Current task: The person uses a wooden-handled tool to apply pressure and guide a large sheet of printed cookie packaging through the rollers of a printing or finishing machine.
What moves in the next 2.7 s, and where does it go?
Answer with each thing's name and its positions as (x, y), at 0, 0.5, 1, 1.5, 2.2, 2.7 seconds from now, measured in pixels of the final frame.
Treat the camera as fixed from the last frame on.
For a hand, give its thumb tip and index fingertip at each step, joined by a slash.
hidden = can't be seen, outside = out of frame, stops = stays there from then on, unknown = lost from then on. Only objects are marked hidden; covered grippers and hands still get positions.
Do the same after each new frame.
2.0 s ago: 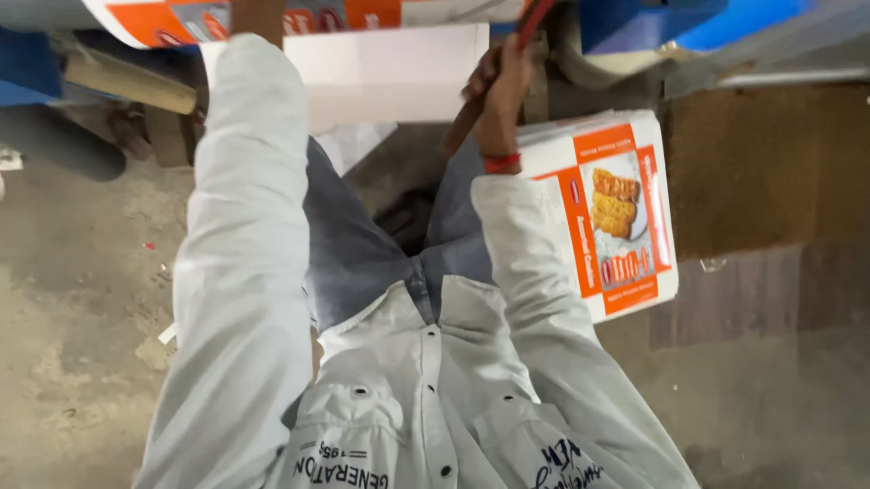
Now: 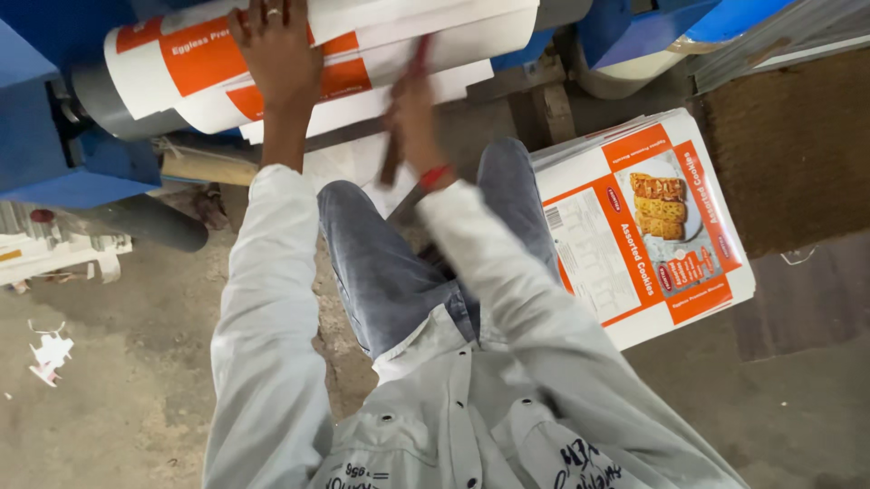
red blade tool with wooden handle: (405, 109) (412, 143) (465, 149) (507, 34) (433, 127) (476, 114)
bunch of printed cookie packaging sheets: (324, 48) (322, 44) (321, 40) (313, 27) (326, 26) (307, 5)
right hand: (425, 34)/(400, 31) (405, 103)/(404, 121) (460, 135)/(455, 151) outside/(497, 9) (421, 91)/(422, 108) (472, 103)/(468, 122)

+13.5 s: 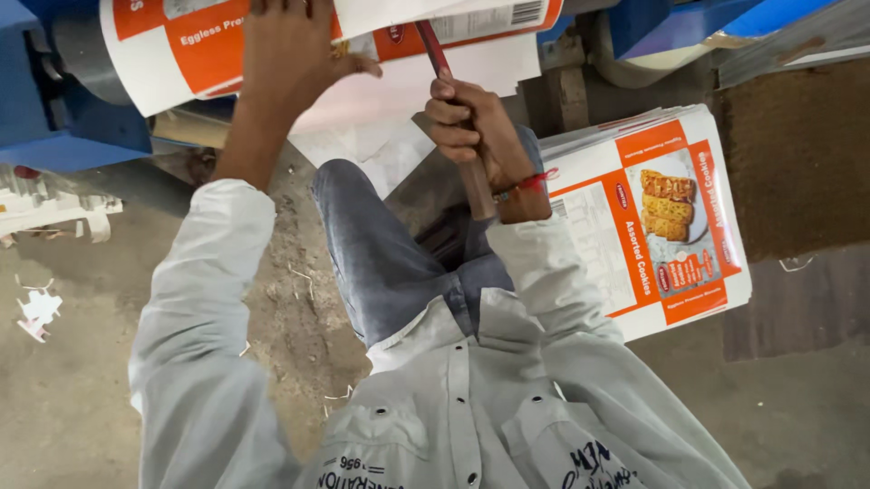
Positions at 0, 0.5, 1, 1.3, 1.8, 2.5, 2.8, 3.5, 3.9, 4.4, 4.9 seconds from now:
red blade tool with wooden handle: (458, 122) (506, 104) (375, 121) (444, 117) (505, 80) (524, 37) (473, 105) (498, 289) stops
bunch of printed cookie packaging sheets: (326, 24) (327, 19) (327, 13) (323, 16) (330, 10) (338, 4) (338, 7) (405, 22) (324, 120) (408, 88) (377, 73)
right hand: (452, 79)/(454, 98) (505, 91)/(488, 110) (373, 79)/(369, 102) (434, 68)/(438, 97) (498, 72)/(481, 96) (513, 21)/(496, 40) (454, 70)/(458, 86) (541, 217)/(547, 195) (531, 113)/(532, 85) (563, 150)/(564, 121) (483, 144)/(475, 126)

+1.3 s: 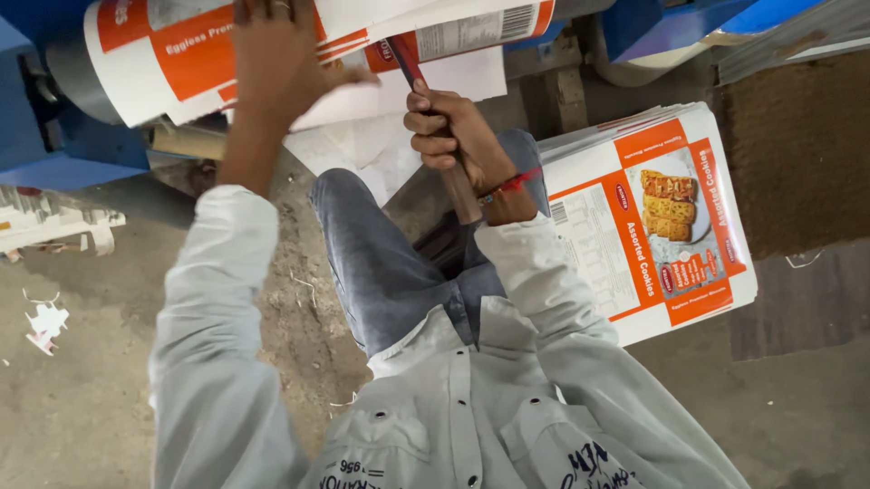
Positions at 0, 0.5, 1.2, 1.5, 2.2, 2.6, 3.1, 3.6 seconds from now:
red blade tool with wooden handle: (435, 129) (498, 88) (516, 45) (465, 115) (497, 298) stops
bunch of printed cookie packaging sheets: (313, 30) (320, 24) (329, 16) (329, 20) (396, 32) (317, 133) (400, 98) (369, 84)
right hand: (425, 79)/(430, 108) (491, 79)/(475, 104) (505, 28)/(488, 48) (445, 80)/(450, 96) (539, 224)/(544, 202) (525, 120)/(526, 91) (559, 156)/(559, 126) (479, 151)/(471, 134)

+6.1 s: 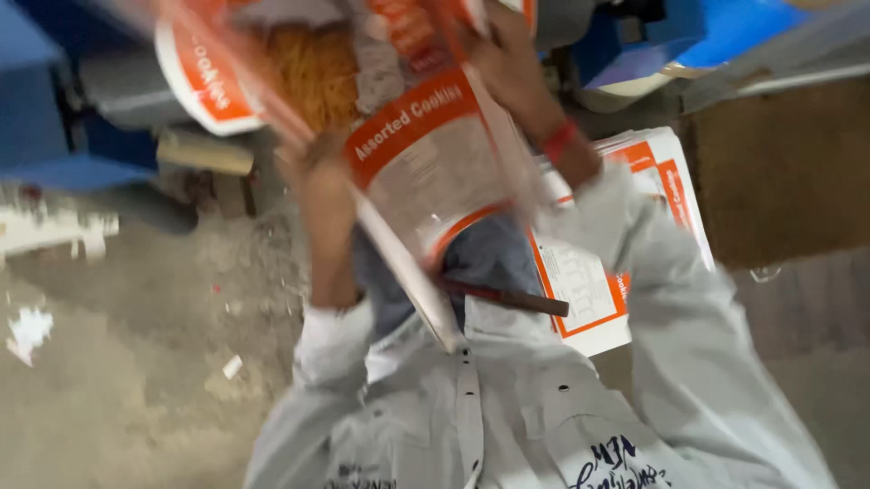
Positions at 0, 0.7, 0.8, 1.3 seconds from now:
bunch of printed cookie packaging sheets: (381, 136) (421, 114) (414, 104) (356, 134)
left hand: (335, 131)/(323, 125) (180, 121)/(156, 114) (170, 143)/(146, 132) (272, 212)/(256, 193)

